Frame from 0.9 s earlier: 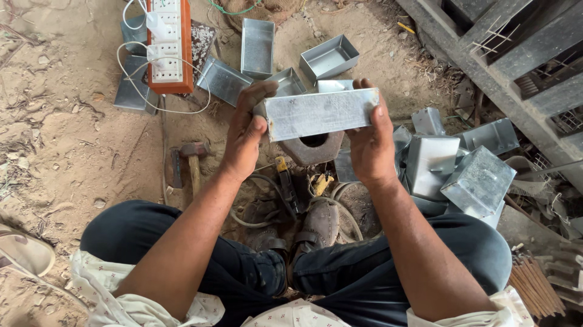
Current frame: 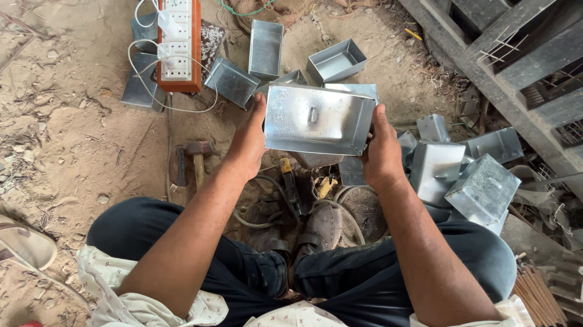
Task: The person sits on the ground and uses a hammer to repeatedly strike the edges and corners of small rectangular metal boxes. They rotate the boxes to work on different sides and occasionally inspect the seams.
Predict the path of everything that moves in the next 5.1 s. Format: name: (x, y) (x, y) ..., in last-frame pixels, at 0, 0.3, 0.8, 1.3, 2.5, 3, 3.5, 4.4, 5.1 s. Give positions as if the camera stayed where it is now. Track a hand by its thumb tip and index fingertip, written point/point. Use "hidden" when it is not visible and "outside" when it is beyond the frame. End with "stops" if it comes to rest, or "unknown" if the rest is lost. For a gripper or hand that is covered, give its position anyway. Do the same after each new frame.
rectangular galvanized metal box: (318, 120) (321, 123) (252, 76) (220, 74) (232, 83) (271, 97) (354, 133) (337, 135) (336, 130)
hammer with wooden handle: (199, 163) (199, 163) hidden hidden (220, 175) (406, 117) (437, 127) (354, 125) (354, 135)
left hand: (256, 98)/(270, 97) (253, 96)/(272, 100) (175, 69)/(207, 67) (136, 67)/(167, 61) (195, 116)/(182, 77) (228, 114)/(211, 90) (314, 130)/(311, 111) (305, 131)/(306, 120) (301, 136)/(297, 115)
right hand: (384, 109)/(360, 113) (393, 110)/(362, 112) (344, 123)/(333, 111) (211, 207)/(212, 196) (220, 163)/(223, 169) (384, 172)/(381, 146) (423, 149)/(405, 158) (362, 146)/(359, 171) (356, 152)/(357, 175)

